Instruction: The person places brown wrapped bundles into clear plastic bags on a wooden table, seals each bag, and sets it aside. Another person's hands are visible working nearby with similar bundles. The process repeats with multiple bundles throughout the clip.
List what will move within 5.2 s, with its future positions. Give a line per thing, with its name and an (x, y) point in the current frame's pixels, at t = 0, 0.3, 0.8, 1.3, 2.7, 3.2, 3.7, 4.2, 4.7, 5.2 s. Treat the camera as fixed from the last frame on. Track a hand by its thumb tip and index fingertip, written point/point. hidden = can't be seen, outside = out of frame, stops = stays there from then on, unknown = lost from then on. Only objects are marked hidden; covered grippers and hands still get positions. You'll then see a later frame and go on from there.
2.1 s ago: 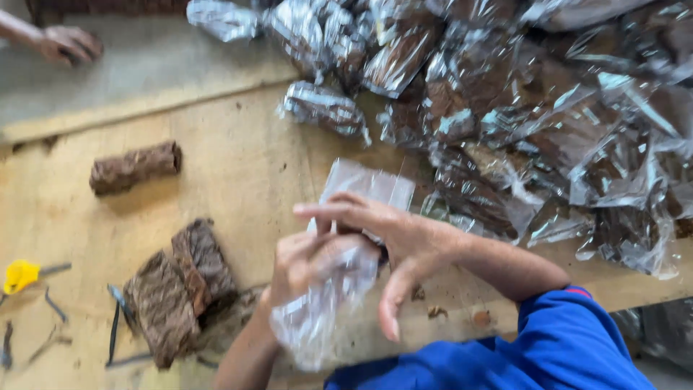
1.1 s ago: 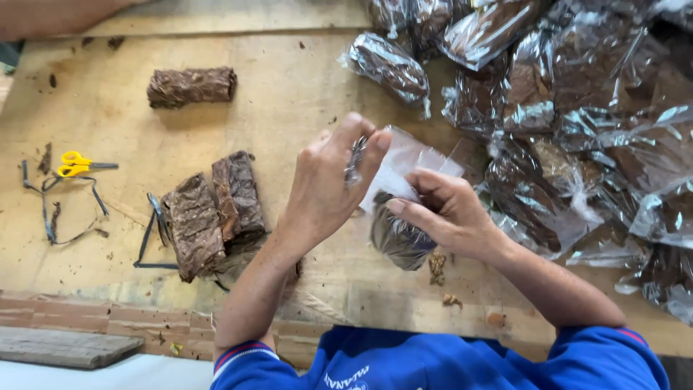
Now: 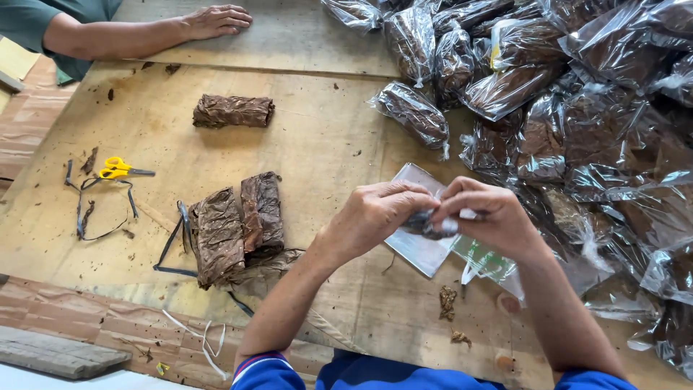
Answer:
brown leaf bundle in clear plastic bag: (424, 222) (404, 248) (398, 192) (398, 186) (401, 200) (412, 263) hidden hidden hidden hidden
left hand: (421, 203)/(436, 207) (426, 203)/(442, 193) (413, 208)/(409, 195) (401, 206)/(403, 197) (402, 208)/(401, 197) (351, 221)/(341, 230) (350, 254)/(338, 235) (322, 309)/(321, 302) (343, 302)/(345, 296) (368, 295)/(369, 287)
right hand: (439, 227)/(436, 221) (444, 196)/(432, 183) (422, 190)/(417, 180) (415, 193)/(416, 185) (404, 205)/(405, 195) (415, 277)/(426, 255) outside (484, 216)/(490, 211) (435, 223)/(443, 206) (425, 234)/(423, 233)

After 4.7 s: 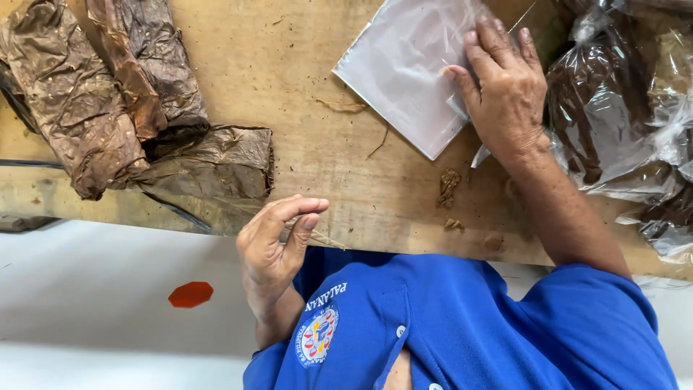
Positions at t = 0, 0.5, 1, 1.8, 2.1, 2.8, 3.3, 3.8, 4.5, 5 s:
clear plastic bag: hidden hidden hidden (327, 179) (240, 254) (413, 166) (442, 187) (461, 180) (362, 122) (388, 147)
left hand: (315, 216)/(317, 205) (352, 207)/(354, 194) (364, 214)/(367, 199) (269, 216)/(289, 232) (119, 382)/(109, 333) (446, 174)/(429, 170) (474, 237)/(465, 213) (474, 194)/(459, 185) (421, 166)/(412, 160) (350, 137)/(351, 133)
right hand: (450, 66)/(469, 33) (433, 87)/(431, 86) (444, 64)/(448, 68) (394, 116)/(383, 112) (421, 112)/(412, 106) (505, 259)/(442, 139) (492, 225)/(490, 216) (520, 180)/(508, 167) (441, 150)/(438, 142) (427, 173)/(443, 138)

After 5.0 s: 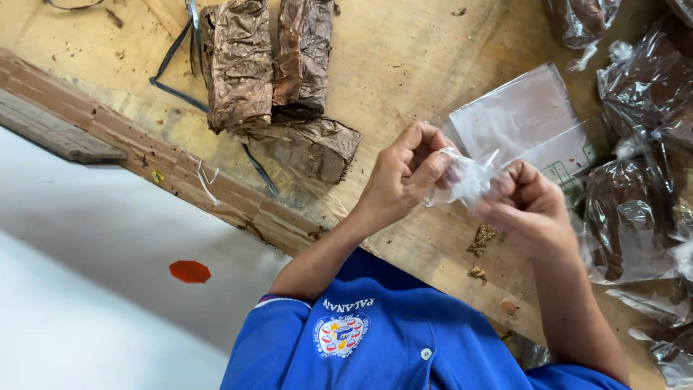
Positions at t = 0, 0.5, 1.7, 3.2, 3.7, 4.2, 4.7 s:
folded brown leaf bundle: (307, 148) (312, 156) (461, 178) (470, 162) (491, 159) (451, 147) (464, 126)
clear plastic bag: (466, 177) (593, 156) (505, 120) (492, 119) (509, 132) (473, 121) (473, 130)
left hand: (449, 153)/(446, 154) (342, 131)/(356, 112) (463, 182)/(472, 142) (467, 134)/(439, 113) (443, 173)/(437, 171) (455, 189)/(451, 193) (465, 171)/(467, 164)
right hand: (484, 211)/(507, 187) (596, 162)/(609, 145) (509, 128)/(523, 126) (467, 196)/(502, 195) (499, 187)/(529, 206) (481, 205)/(495, 205) (426, 265)/(428, 265)

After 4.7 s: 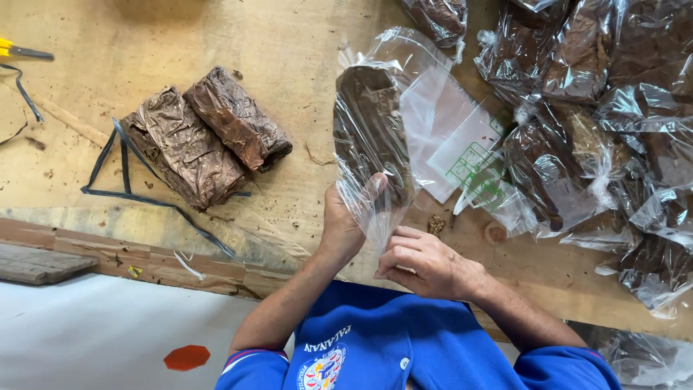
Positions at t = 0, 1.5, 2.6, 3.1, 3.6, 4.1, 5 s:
folded brown leaf bundle: (371, 139) (409, 150) (388, 176) (400, 180) (419, 179) (439, 178) (413, 141)
clear plastic bag: (375, 141) (399, 158) (370, 179) (383, 186) (406, 177) (423, 174) (404, 127)
left hand: (383, 177)/(384, 170) (367, 189)/(355, 163) (341, 197)/(328, 156) (367, 241)/(363, 148) (360, 204)/(362, 158) (330, 179)/(360, 199) (406, 178)/(397, 122)
right hand: (376, 272)/(377, 272) (385, 220)/(365, 217) (443, 115)/(429, 120) (446, 109)/(431, 124) (473, 115)/(455, 132) (442, 171)/(429, 157) (422, 138)/(437, 118)

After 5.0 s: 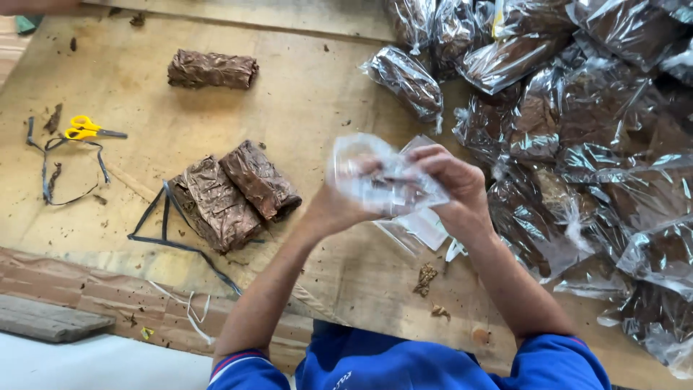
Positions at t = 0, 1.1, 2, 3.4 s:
folded brown leaf bundle: (392, 193) (388, 243) (400, 242) (414, 222)
clear plastic bag: (384, 182) (405, 235) (441, 216) (419, 219)
left hand: (386, 220)/(381, 180) (384, 234)/(375, 211) (476, 203)/(465, 169) (435, 251)/(426, 195)
right hand: (399, 191)/(410, 175) (399, 233)/(390, 220) (401, 213)/(395, 174) (397, 230)/(395, 218)

